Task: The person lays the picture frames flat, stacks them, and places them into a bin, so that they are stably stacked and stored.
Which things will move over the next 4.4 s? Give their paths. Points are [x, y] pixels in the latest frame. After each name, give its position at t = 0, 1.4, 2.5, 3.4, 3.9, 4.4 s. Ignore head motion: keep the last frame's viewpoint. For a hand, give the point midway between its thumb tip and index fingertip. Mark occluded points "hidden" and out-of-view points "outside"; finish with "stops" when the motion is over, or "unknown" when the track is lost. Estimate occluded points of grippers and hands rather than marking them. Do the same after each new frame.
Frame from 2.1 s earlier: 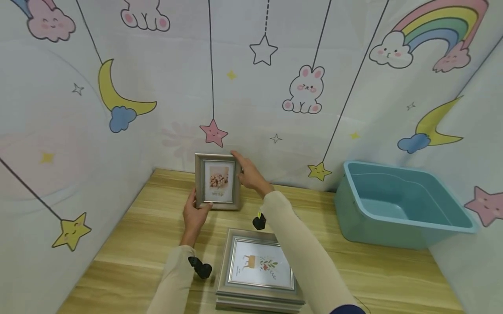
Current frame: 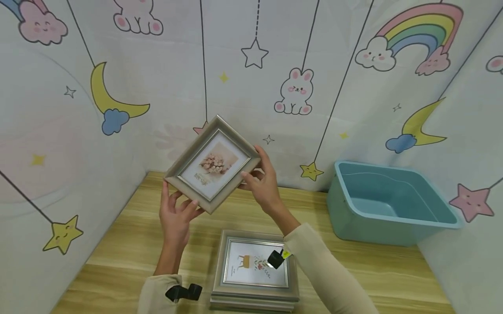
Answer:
silver picture frame with pink flower print: [213, 164] [232, 202] [253, 215] [261, 234] [262, 238] [265, 237]
left hand: [178, 190] [189, 206] [209, 207] [225, 213] [228, 220] [224, 224]
right hand: [243, 159] [267, 190] [278, 207] [284, 232] [288, 234] [290, 233]

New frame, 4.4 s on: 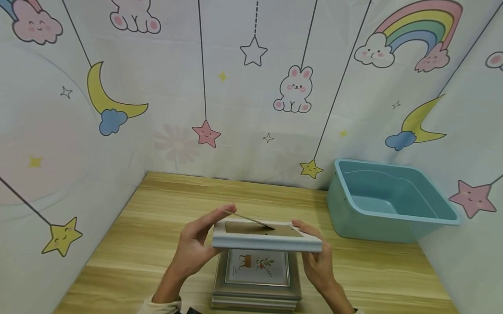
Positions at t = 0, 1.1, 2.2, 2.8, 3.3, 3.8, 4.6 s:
silver picture frame with pink flower print: [266, 236] [266, 226] [258, 221] [258, 224] [263, 233] [263, 246] [259, 255]
left hand: [225, 223] [222, 222] [213, 205] [212, 200] [219, 222] [222, 233] [221, 240]
right hand: [291, 232] [297, 222] [295, 221] [293, 222] [296, 228] [296, 242] [290, 249]

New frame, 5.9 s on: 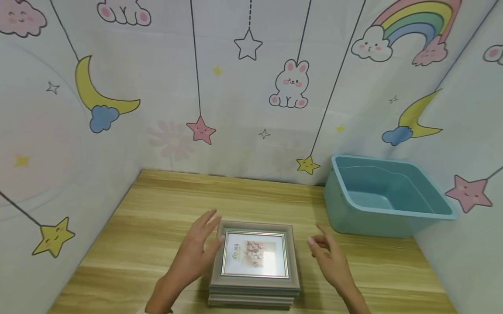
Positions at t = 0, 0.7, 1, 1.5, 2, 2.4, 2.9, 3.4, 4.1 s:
blue plastic bin: [386, 195] [386, 195] [384, 195] [362, 195] [349, 193] [344, 194] [342, 193] [317, 189] [284, 185]
left hand: [221, 228] [243, 250] [243, 253] [243, 253] [243, 253] [241, 248] stops
right hand: [306, 228] [358, 203] [355, 206] [328, 207] [325, 196] [386, 190] [388, 198] [356, 195] [320, 191]

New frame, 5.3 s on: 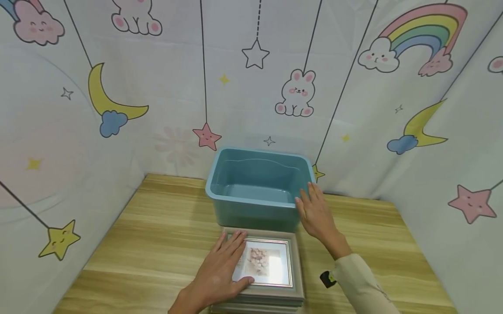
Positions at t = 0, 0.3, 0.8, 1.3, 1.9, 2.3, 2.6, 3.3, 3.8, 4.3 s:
left hand: [245, 257] [245, 255] [220, 241] [220, 248] [219, 247] [218, 245] [219, 242] [222, 236] [227, 246] [227, 250]
right hand: [293, 194] [302, 189] [307, 233] [288, 253] [287, 254] [287, 251] [295, 244] [297, 246] [290, 249] [287, 254]

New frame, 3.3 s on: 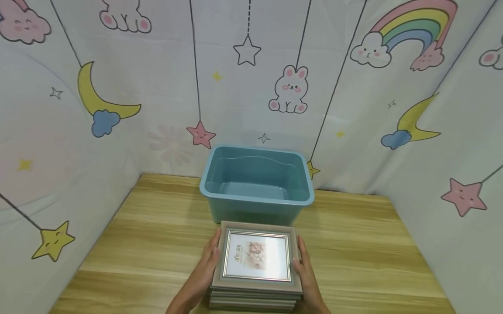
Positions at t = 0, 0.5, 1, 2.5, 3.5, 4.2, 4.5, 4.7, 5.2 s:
silver picture frame with pink flower print: [257, 256] [254, 257] [253, 257] [258, 223] [264, 166] [264, 142] [262, 146] [261, 149] [259, 158]
stack of silver picture frames: [255, 290] [253, 290] [251, 291] [256, 268] [261, 214] [262, 176] [260, 178] [259, 179] [257, 186]
left hand: [216, 234] [222, 243] [222, 248] [216, 213] [220, 156] [228, 134] [229, 138] [229, 142] [229, 150]
right hand: [292, 242] [285, 245] [282, 250] [294, 213] [302, 159] [292, 137] [287, 141] [285, 145] [280, 154]

